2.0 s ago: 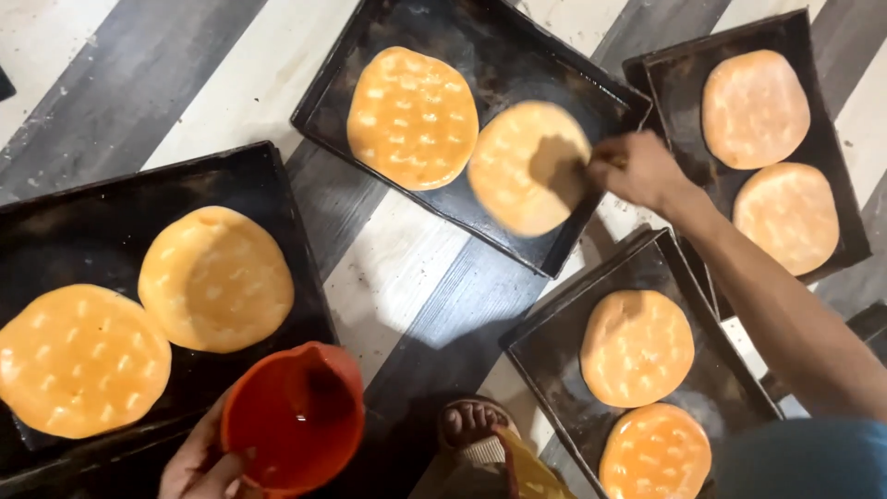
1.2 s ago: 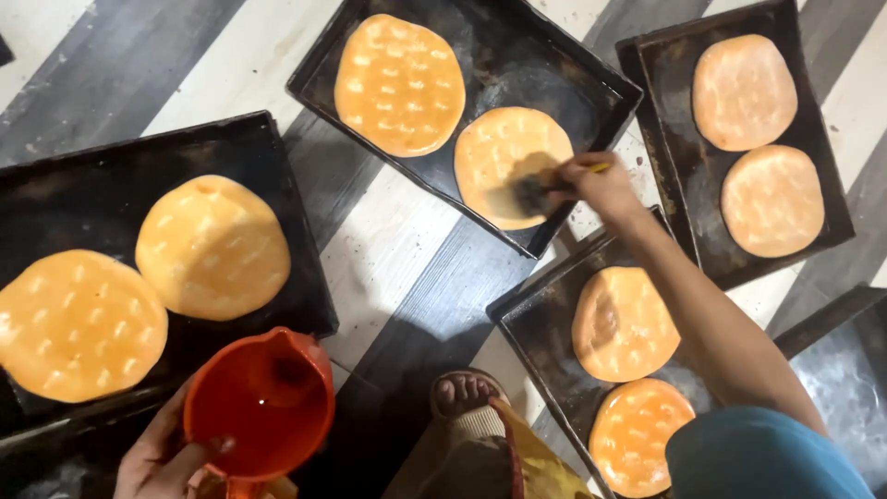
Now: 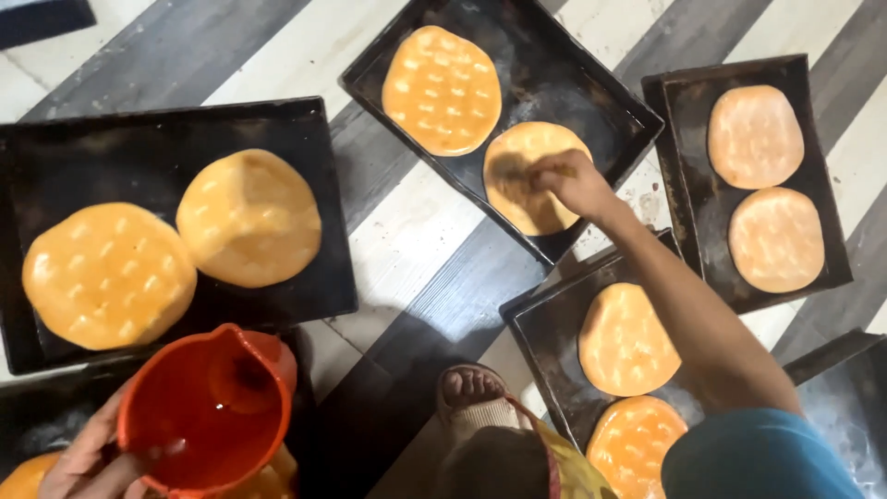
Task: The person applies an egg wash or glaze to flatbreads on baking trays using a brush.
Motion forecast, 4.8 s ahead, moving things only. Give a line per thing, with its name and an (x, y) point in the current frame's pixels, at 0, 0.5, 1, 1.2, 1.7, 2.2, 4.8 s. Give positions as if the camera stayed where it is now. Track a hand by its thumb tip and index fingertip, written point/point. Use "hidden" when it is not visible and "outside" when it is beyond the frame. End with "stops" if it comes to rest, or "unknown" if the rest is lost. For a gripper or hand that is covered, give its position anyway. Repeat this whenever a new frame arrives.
orange plastic jug: (206, 412) (158, 458) outside outside outside (256, 429) hidden
yellow-handled pastry brush: (529, 176) (558, 198) (535, 201) (326, 381) outside (299, 451) (841, 270)
right hand: (550, 172)/(535, 172) (563, 183)/(551, 190) (540, 211)/(530, 206) (397, 417)/(390, 431) outside (305, 468)/(306, 445) (862, 271)/(841, 263)

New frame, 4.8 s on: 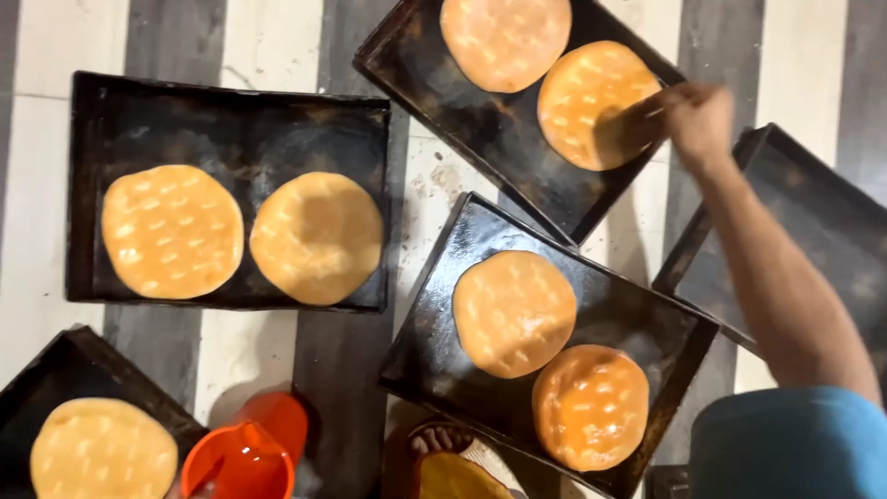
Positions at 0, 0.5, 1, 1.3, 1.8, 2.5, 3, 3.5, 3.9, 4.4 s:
orange plastic jug: hidden hidden (249, 471) (248, 463) (263, 449) (335, 367) (331, 376) (241, 398) (243, 420) (243, 420)
yellow-handled pastry brush: (651, 111) (646, 93) (547, 134) (612, 115) (587, 194) (338, 405) (342, 390) (360, 355) (476, 188) (469, 68)
right hand: (669, 100)/(647, 103) (658, 93)/(638, 95) (559, 134)/(548, 144) (607, 115)/(589, 124) (605, 183)/(589, 191) (363, 429)/(374, 414) (356, 372)/(339, 378) (397, 347)/(381, 348) (540, 175)/(526, 181) (499, 32)/(488, 54)

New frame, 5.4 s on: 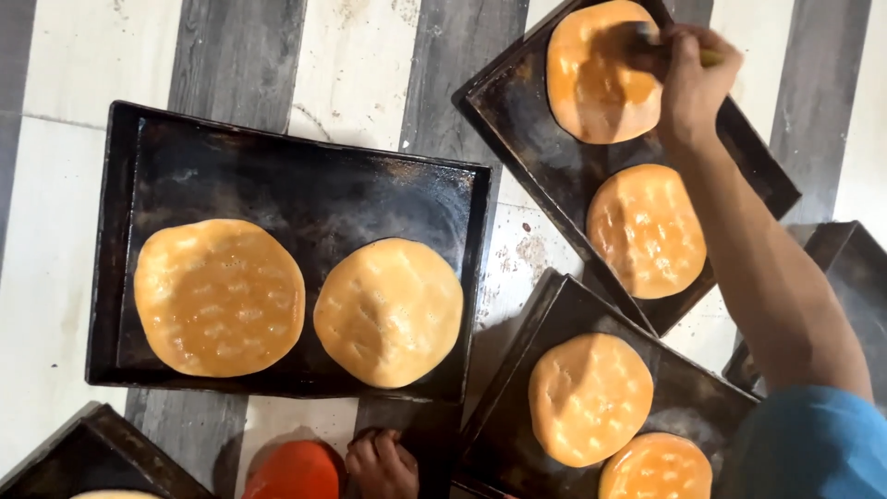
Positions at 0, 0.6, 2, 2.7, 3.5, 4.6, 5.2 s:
yellow-handled pastry brush: (663, 49) (684, 92) (694, 122) (597, 148) (550, 99) (599, 201) (606, 94)
left hand: (387, 437)/(392, 438) (391, 442)/(393, 435) (393, 446)/(394, 439) (398, 450)/(397, 443) (396, 449)/(397, 441) (397, 452)/(400, 445) (390, 449)/(393, 444)
right hand: (683, 34)/(669, 33) (708, 84)/(695, 84) (732, 98)/(709, 103) (637, 117)/(612, 128) (574, 96)/(558, 102) (621, 185)/(604, 207) (636, 64)/(616, 80)

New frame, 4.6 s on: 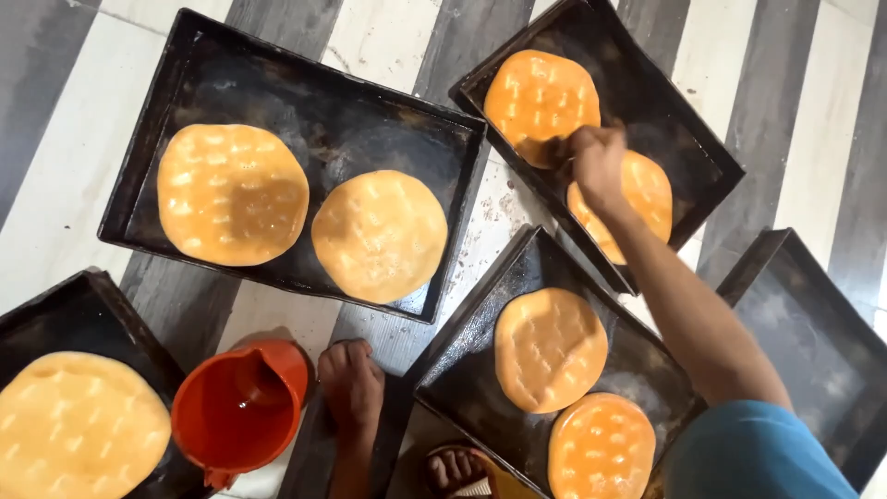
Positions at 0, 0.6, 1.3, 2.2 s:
orange plastic jug: (240, 409) (240, 409) (240, 409) (261, 308)
yellow-handled pastry brush: (565, 148) (580, 68) (542, 188) (269, 332)
left hand: (360, 356)/(364, 347) (355, 350)/(358, 344) (347, 373)/(352, 372) (201, 432)/(191, 419)
right hand: (583, 135)/(569, 154) (604, 44)/(588, 56) (601, 176)/(584, 189) (371, 286)/(349, 281)

